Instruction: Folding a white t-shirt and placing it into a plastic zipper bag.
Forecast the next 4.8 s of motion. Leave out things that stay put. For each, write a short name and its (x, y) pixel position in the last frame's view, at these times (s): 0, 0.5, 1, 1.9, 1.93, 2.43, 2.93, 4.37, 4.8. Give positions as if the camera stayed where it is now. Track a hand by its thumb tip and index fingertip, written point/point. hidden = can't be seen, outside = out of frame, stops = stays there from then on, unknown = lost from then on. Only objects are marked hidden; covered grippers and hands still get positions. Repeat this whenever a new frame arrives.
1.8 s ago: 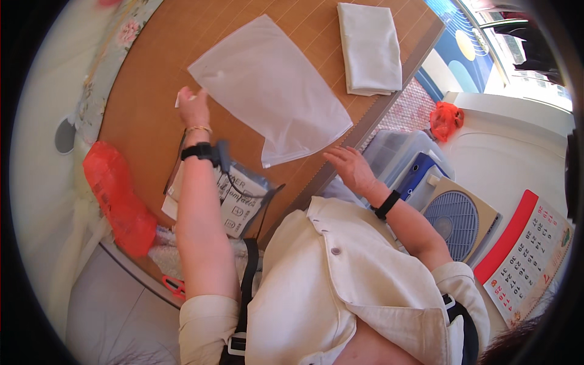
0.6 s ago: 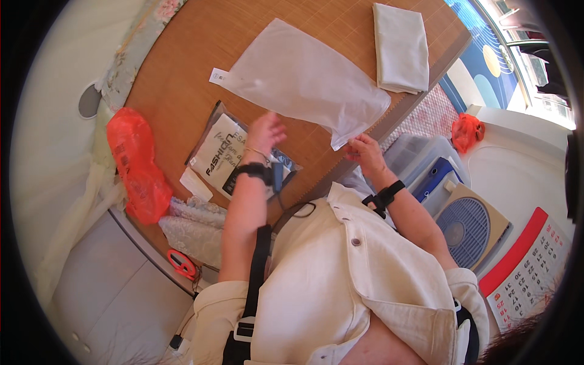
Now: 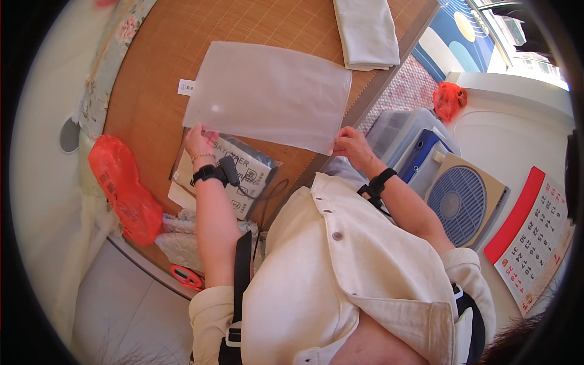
frosted translucent plastic bag: (270, 95) (265, 106) (260, 121) (270, 146) (269, 145) (252, 134) (244, 136) (268, 139) (276, 111)
left hand: (200, 123)/(203, 123) (245, 152)/(225, 133) (251, 171)/(255, 159) (246, 189)/(247, 185) (245, 189)/(247, 186) (244, 182)/(250, 189) (240, 186)/(246, 189) (236, 160)/(209, 139) (244, 145)/(247, 135)
right hand: (337, 138)/(336, 137) (329, 143)/(323, 140) (318, 133)/(310, 118) (306, 123)/(296, 119) (305, 121)/(296, 118) (285, 109)/(296, 114) (284, 116)/(286, 119) (313, 139)/(296, 133) (348, 130)/(330, 111)

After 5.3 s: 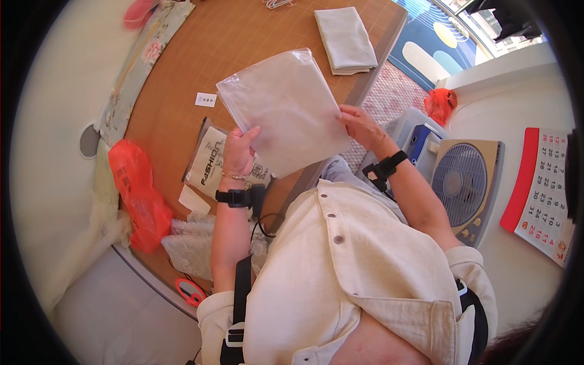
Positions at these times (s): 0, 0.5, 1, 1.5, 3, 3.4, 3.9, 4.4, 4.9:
frosted translucent plastic bag: (283, 111) (308, 111) (313, 114) (310, 119) (316, 144) (310, 115) (315, 96) (311, 112) (311, 112)
FASHION zipper bag with folded shirt: (215, 162) (215, 162) (215, 162) (215, 162) (215, 162) (215, 162) (234, 168) (239, 173) (242, 172)
left hand: (259, 128)/(262, 118) (281, 129)/(286, 118) (281, 136)/(285, 127) (293, 121)/(293, 115) (292, 134)/(286, 121) (223, 177)/(212, 176) (232, 192)/(231, 194) (238, 194)/(238, 195) (241, 193)/(240, 194)
right hand: (336, 118)/(328, 116) (353, 111)/(348, 108) (351, 105)/(347, 107) (337, 124)/(335, 120) (349, 135)/(345, 129) (346, 101)/(341, 102) (339, 82)/(342, 72) (257, 93)/(260, 88) (224, 100)/(226, 88)

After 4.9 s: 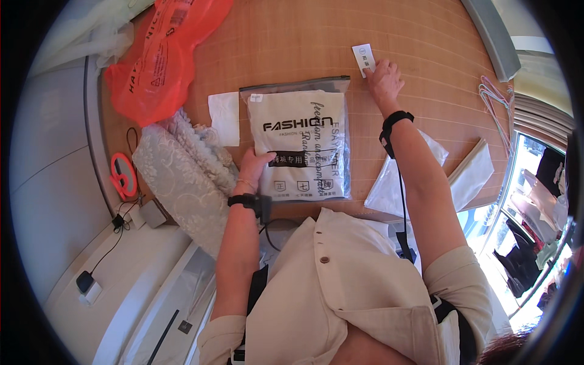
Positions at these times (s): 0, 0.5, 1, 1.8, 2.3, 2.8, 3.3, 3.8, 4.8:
FASHION zipper bag with folded shirt: (298, 141) (297, 139) (296, 136) (304, 128) (305, 122) (305, 122) (305, 122) (302, 116) (353, 129)
small white printed tag: (364, 59) (382, 90) (385, 100) stops
left hand: (275, 154)/(270, 148) (273, 154)/(270, 147) (275, 177)/(268, 163) (279, 168)/(282, 147) (267, 174)/(254, 159) (332, 199)/(338, 169) (268, 147)/(265, 140) (269, 152)/(268, 155) (313, 103)/(321, 93)
right hand: (367, 71)/(381, 65) (384, 100)/(396, 92) (354, 155)/(357, 141) (360, 156)/(354, 149) (371, 191)/(369, 182) (378, 214)/(376, 206) (397, 222)/(395, 216) (389, 224)/(387, 220) (383, 216)/(379, 211)

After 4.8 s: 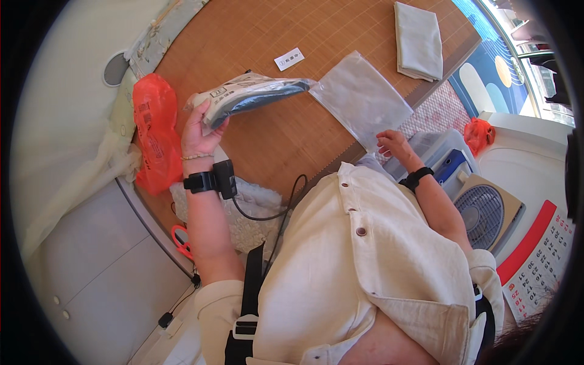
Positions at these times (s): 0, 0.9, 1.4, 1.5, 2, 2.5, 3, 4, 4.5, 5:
frosted translucent plastic bag: (360, 100) (364, 105) (365, 89) (362, 78) (350, 40) stops
FASHION zipper bag with folded shirt: (248, 94) (267, 129) (278, 126) (278, 126) (278, 116) (269, 108) (270, 111) (273, 108) stops
left hand: (205, 102)/(212, 95) (229, 111)/(228, 105) (232, 139)/(226, 143) (244, 151)/(245, 158) (255, 138)/(257, 138) (284, 126)/(257, 117) (288, 122)/(261, 113) (271, 120)/(258, 110) (278, 149)/(276, 149) (300, 161)/(301, 160)
right hand: (381, 138)/(379, 138) (409, 119)/(414, 120) (416, 93)/(415, 92) (415, 73)/(414, 73) (404, 31)/(414, 25) (296, 109)/(279, 90) unknown

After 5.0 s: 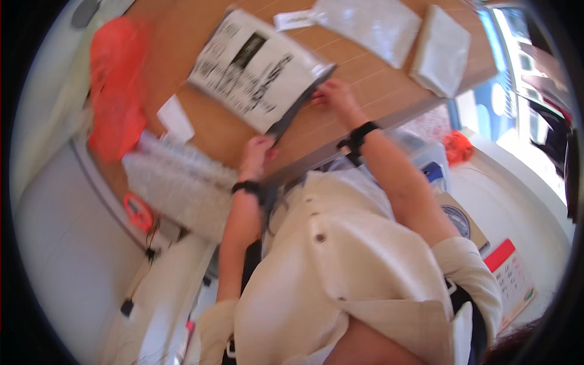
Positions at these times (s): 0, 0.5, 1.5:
right hand: (320, 86)/(318, 89) (332, 68)/(327, 71) (375, 55)/(382, 49)

